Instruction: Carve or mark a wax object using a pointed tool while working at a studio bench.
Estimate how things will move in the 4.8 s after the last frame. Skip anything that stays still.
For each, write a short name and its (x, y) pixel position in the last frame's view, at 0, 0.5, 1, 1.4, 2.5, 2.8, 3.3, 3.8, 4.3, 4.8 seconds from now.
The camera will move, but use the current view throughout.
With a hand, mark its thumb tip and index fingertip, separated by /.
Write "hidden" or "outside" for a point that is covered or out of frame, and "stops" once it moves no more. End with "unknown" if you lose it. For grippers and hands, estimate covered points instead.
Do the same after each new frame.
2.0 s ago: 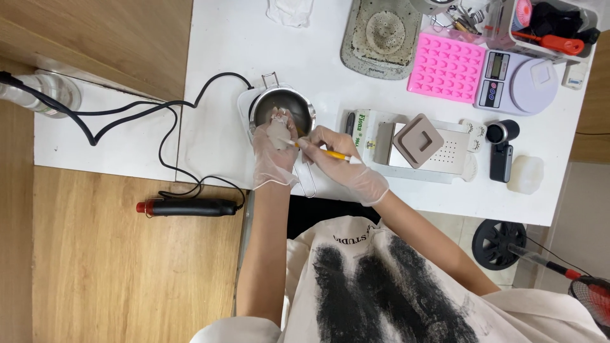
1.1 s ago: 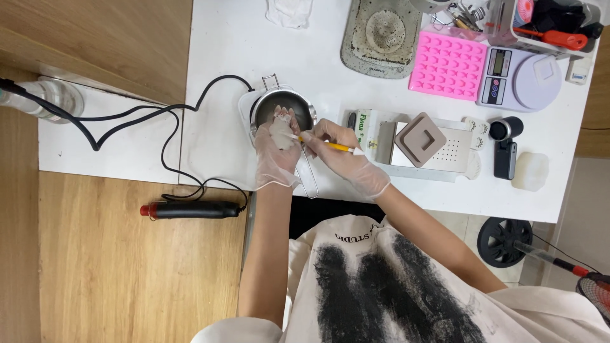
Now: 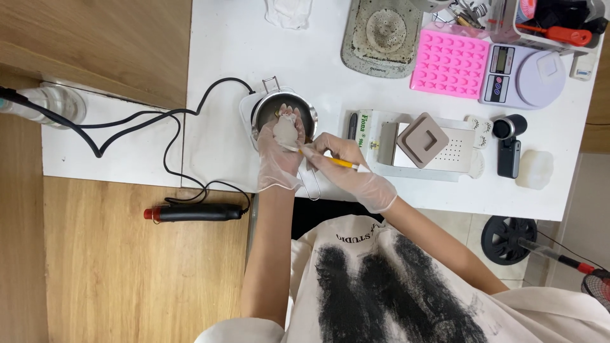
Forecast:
yellow-handled carving tool: (328, 158) (326, 144) (329, 157) (332, 153) (337, 150) (333, 156) (320, 140) (327, 156) (322, 144) (326, 153)
right hand: (307, 149)/(317, 155) (306, 141)/(318, 149) (308, 148)/(319, 154) (312, 146)/(320, 154) (314, 145)/(323, 151) (313, 148)/(321, 153) (301, 137)/(312, 145) (303, 147)/(311, 152) (303, 140)/(312, 146) (302, 146)/(311, 153)

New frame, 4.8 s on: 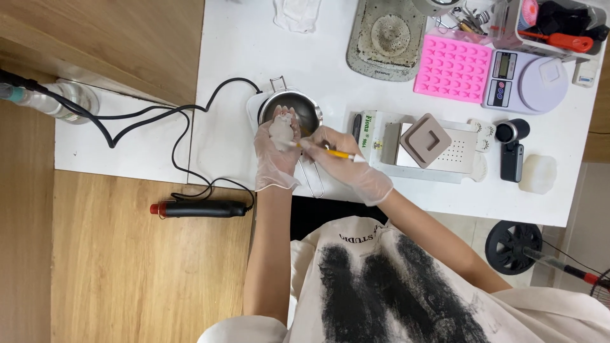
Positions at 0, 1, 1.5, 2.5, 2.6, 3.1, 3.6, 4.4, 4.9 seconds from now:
yellow-handled carving tool: (326, 151) (320, 146) (317, 153) (315, 141) (314, 138) (326, 151) (318, 138) (329, 151) (328, 153)
left hand: (276, 119)/(279, 106) (275, 129)/(281, 116) (275, 128)/(281, 115) (273, 130)/(281, 122) (276, 131)/(282, 121) (278, 129)/(285, 120) (278, 131)/(288, 121) (279, 127)/(285, 116) (280, 128)/(285, 117)
right hand: (303, 144)/(312, 150) (300, 140)/(309, 148) (298, 145)/(309, 149) (295, 138)/(309, 143) (296, 136)/(309, 142) (305, 144)/(313, 150) (305, 133)/(312, 140) (313, 143)/(323, 150) (314, 146)/(326, 152)

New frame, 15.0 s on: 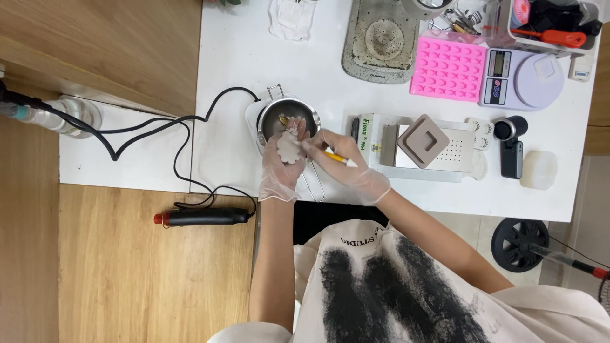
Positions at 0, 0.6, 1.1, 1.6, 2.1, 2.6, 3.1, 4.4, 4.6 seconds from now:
white scalloped wax piece: (289, 148) (291, 150) (291, 149) (288, 139) (282, 144) (284, 147) (284, 147) (271, 136) (271, 138)
yellow-handled carving tool: (326, 153) (328, 158) (325, 149) (336, 132) (325, 150) (324, 144) (325, 142) (301, 139) (301, 140)
left hand: (282, 134)/(292, 120) (284, 132)/(297, 123) (283, 134)/(299, 124) (271, 123)/(293, 121) (275, 128)/(282, 126) (279, 132)/(285, 130) (278, 134)/(288, 132) (264, 126)/(277, 112) (265, 126)/(277, 113)
right hand: (306, 145)/(311, 147) (308, 151)/(316, 154) (309, 146)/(318, 149) (321, 124)/(326, 132) (312, 144)/(315, 150) (310, 140)/(314, 140) (310, 141)/(314, 138) (324, 112)/(330, 109) (323, 111)/(327, 109)

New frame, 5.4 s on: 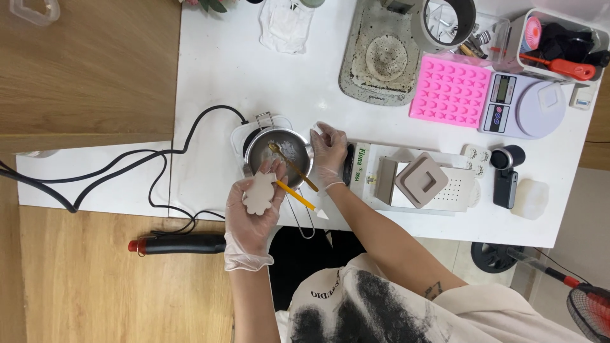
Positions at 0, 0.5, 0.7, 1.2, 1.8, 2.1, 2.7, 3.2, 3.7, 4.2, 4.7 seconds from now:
white scalloped wax piece: (259, 192) (259, 193) (257, 193) (257, 203) (251, 208) (255, 223) (257, 225) (265, 192) (259, 181) (273, 176) (268, 172)
yellow-handled carving tool: (295, 195) (295, 196) (293, 196) (293, 205) (289, 209) (291, 223) (288, 236) (293, 220) (331, 199) (322, 206) (317, 209)
left hand: (251, 182)/(268, 162) (251, 182)/(268, 162) (249, 182)/(266, 162) (246, 192)/(267, 169) (241, 197)/(262, 174) (245, 215)/(263, 189) (246, 217)/(267, 193) (256, 179)/(276, 165) (243, 161)/(260, 151) (253, 158)/(270, 148) (249, 153)/(264, 145)
right hand: (311, 134)/(318, 125) (312, 133)/(314, 129) (313, 132)/(316, 130) (303, 176)/(301, 169) (320, 130)/(325, 123) (320, 151)/(321, 154) (297, 237)/(288, 220) (281, 220)/(273, 205) (306, 194)/(310, 192) (299, 196)/(304, 200) (296, 200)/(298, 202)

